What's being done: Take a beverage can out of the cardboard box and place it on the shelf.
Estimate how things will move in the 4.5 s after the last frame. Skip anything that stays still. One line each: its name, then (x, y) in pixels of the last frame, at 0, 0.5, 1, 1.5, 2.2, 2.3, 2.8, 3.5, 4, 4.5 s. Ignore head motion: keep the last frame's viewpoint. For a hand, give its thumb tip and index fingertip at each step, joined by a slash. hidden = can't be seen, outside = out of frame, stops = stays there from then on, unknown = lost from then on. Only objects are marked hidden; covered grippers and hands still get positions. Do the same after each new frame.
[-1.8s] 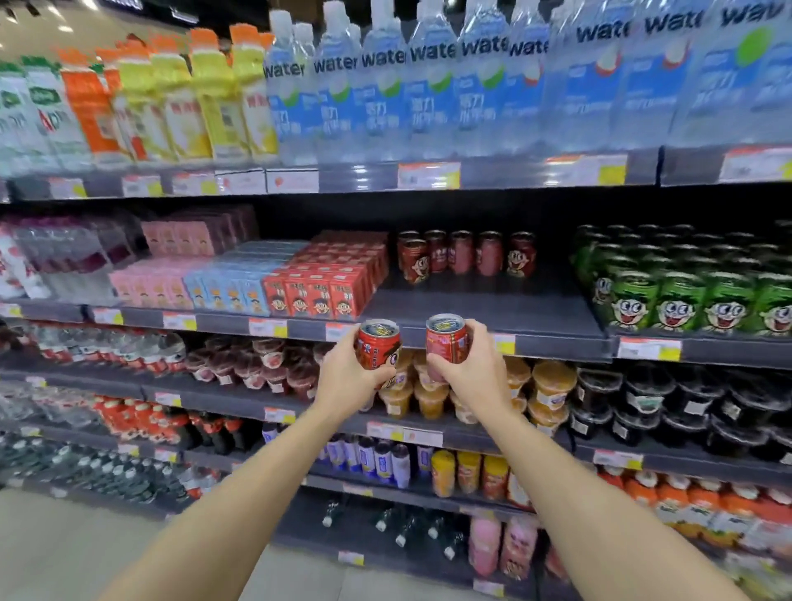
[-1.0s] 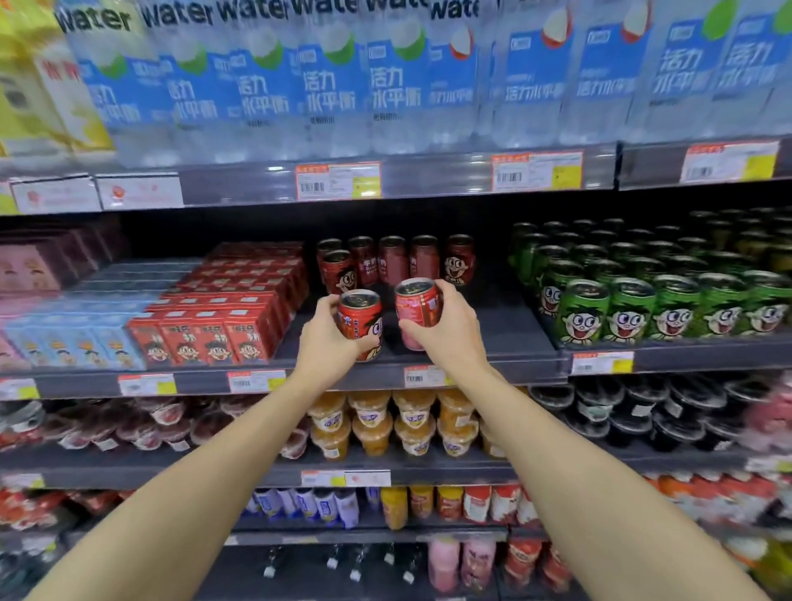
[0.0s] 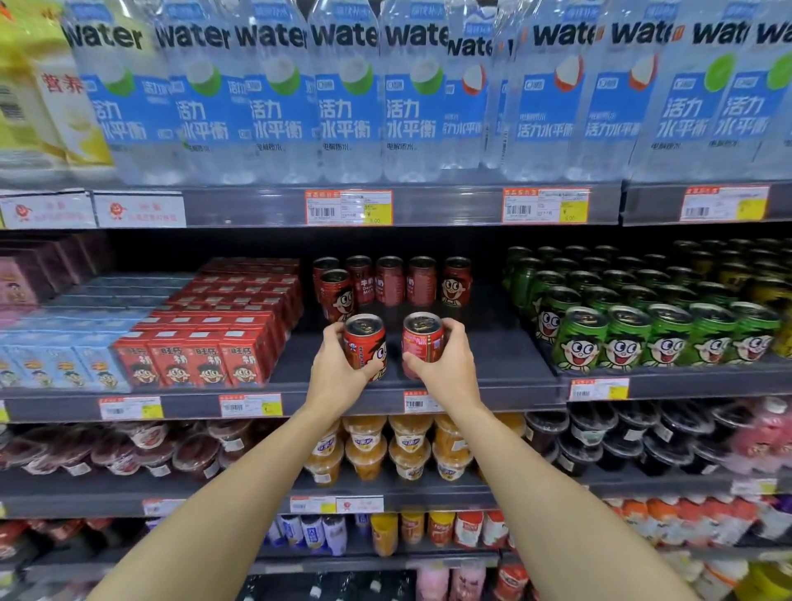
red milk drink can: (364, 344) (364, 344) (368, 300) (361, 293) stops
red milk drink can: (422, 343) (422, 342) (422, 341) (420, 340) (420, 341) (420, 340) (419, 342) (414, 336) (397, 312) (392, 300)
left hand: (383, 360)/(348, 325) (379, 353)/(341, 330) (378, 313)/(350, 303) (372, 305)/(342, 291) (365, 308)/(339, 296) (360, 322)/(335, 314) (354, 367)/(340, 363) (356, 365)/(342, 361) (350, 364)/(339, 363) (353, 366)/(340, 374)
right hand: (405, 355)/(438, 321) (404, 357)/(438, 322) (403, 356)/(440, 320) (402, 354)/(437, 320) (402, 353)/(438, 319) (401, 354)/(437, 320) (401, 355)/(435, 322) (407, 343)/(433, 314) (388, 317)/(413, 299) (383, 301)/(404, 286)

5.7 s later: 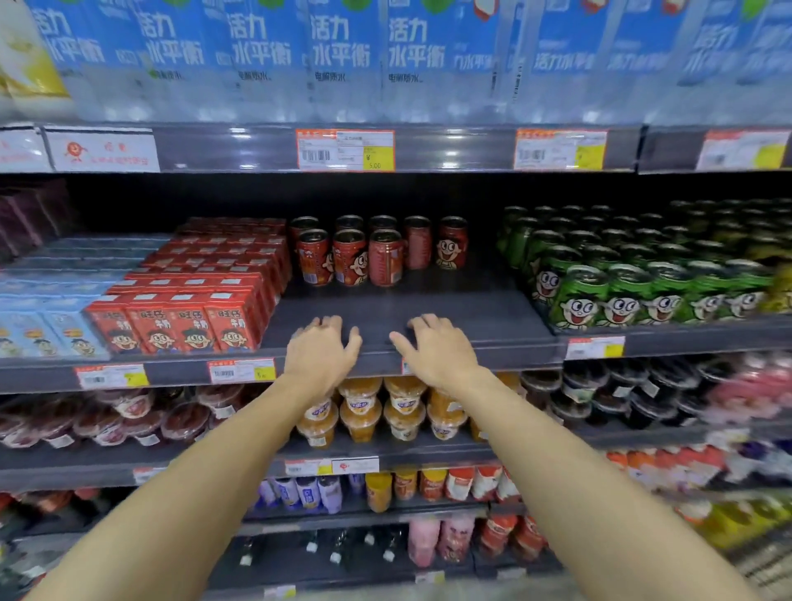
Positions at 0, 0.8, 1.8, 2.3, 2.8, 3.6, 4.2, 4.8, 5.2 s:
left hand: (352, 325)/(335, 328) (375, 540)/(355, 488) outside outside outside outside outside outside outside
right hand: (394, 333)/(414, 326) (445, 559)/(460, 510) outside outside outside outside outside outside outside

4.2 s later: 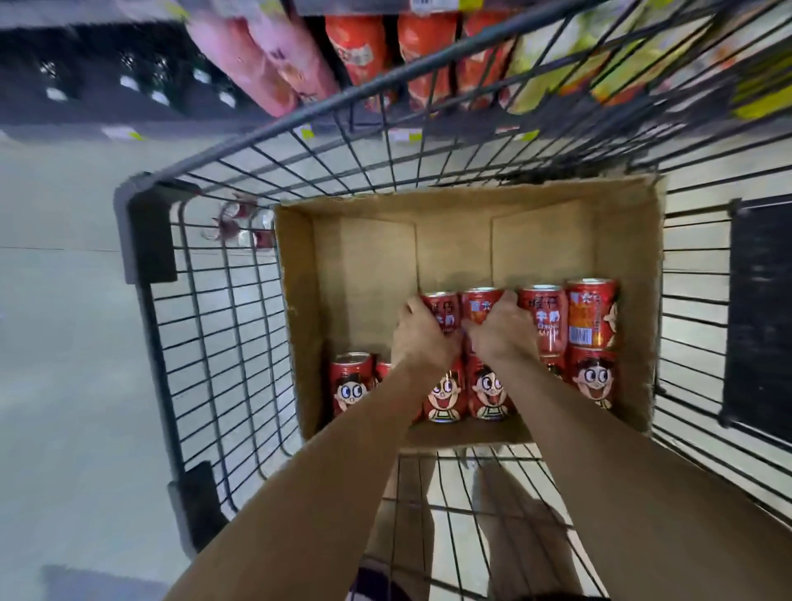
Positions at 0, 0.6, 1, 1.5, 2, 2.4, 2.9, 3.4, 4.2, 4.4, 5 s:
red milk drink can: (441, 315) (405, 351) hidden hidden hidden hidden hidden hidden hidden hidden hidden
red milk drink can: (481, 310) (513, 347) hidden hidden hidden hidden hidden hidden hidden hidden hidden
left hand: (463, 327)/(421, 308) (452, 412)/(382, 331) unknown
right hand: (465, 320)/(503, 302) (474, 384)/(523, 335) unknown

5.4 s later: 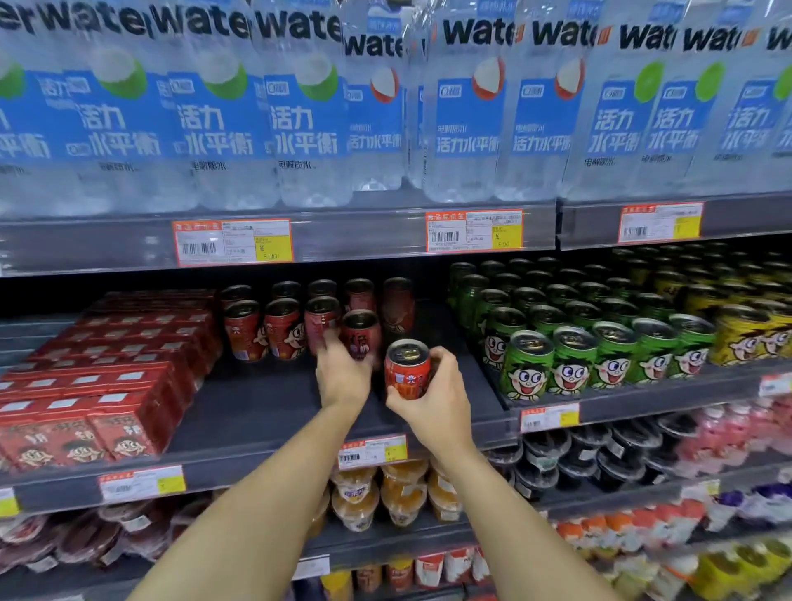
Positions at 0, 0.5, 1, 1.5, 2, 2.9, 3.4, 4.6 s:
red milk drink can: (407, 371) (407, 373) (407, 374) (405, 377) (404, 376) (397, 324) (396, 320) (402, 344)
left hand: (373, 352)/(341, 334) (369, 338)/(340, 322) (370, 340)/(344, 321) (315, 415)/(309, 411) (306, 420)/(309, 421) (299, 421)/(306, 415) (298, 422)/(306, 416) outside/(294, 575)
right hand: (387, 390)/(425, 355) (389, 389)/(426, 355) (390, 390)/(425, 353) (389, 389)/(427, 352) (393, 387)/(429, 351) (388, 334)/(418, 309) (384, 341)/(415, 316) outside/(405, 544)

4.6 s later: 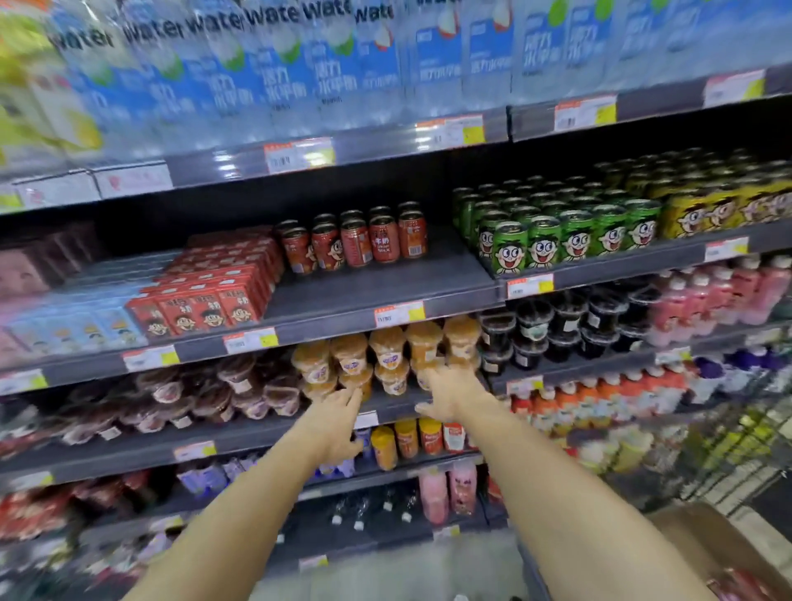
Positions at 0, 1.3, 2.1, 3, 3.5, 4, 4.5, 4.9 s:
red milk drink can: hidden outside outside outside (724, 600) outside outside outside
red milk drink can: hidden outside outside (745, 593) (753, 592) outside outside outside
left hand: (363, 434)/(356, 383) outside outside (737, 593)/outside (746, 595)/(709, 593) outside/(790, 564) outside outside/(786, 477)
right hand: (417, 405)/(428, 372) outside outside (749, 594)/(748, 574) (759, 598)/(751, 577) outside outside outside

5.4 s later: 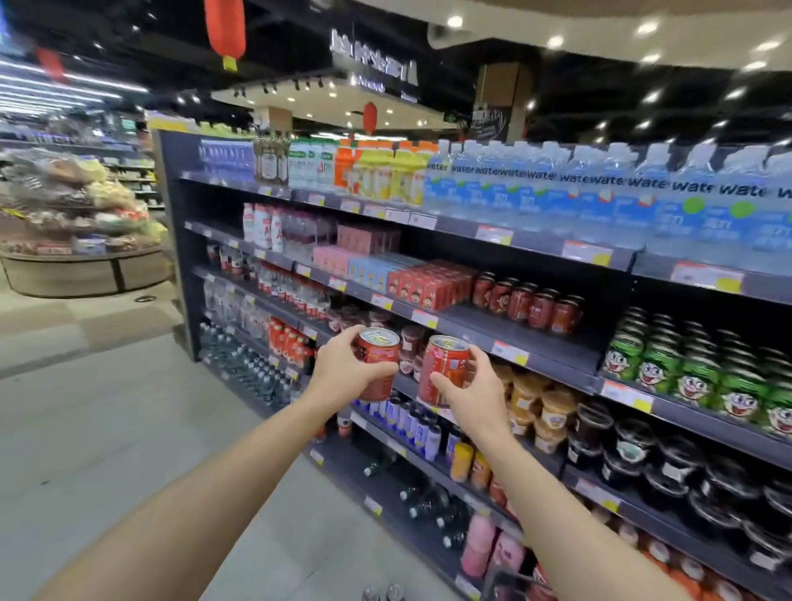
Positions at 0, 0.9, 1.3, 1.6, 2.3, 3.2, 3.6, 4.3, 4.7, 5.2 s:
red milk drink can: (377, 361) (390, 303) (420, 292) (435, 289) (454, 292) (457, 291) (464, 288) stops
red milk drink can: (444, 369) (436, 315) (465, 310) (479, 315) (482, 310) stops
left hand: (398, 362)/(364, 322) (404, 304)/(391, 288) (429, 300)/(429, 283) (447, 293)/(446, 283) (465, 300)/(458, 285) (465, 302)/(454, 291) (471, 299)/(460, 288) (475, 296)/(467, 285) (474, 302)/(464, 294) (459, 314)/(455, 321)
right hand: (436, 372)/(461, 344) (424, 312)/(446, 298) (451, 308)/(475, 295) (464, 311)/(491, 301) stops

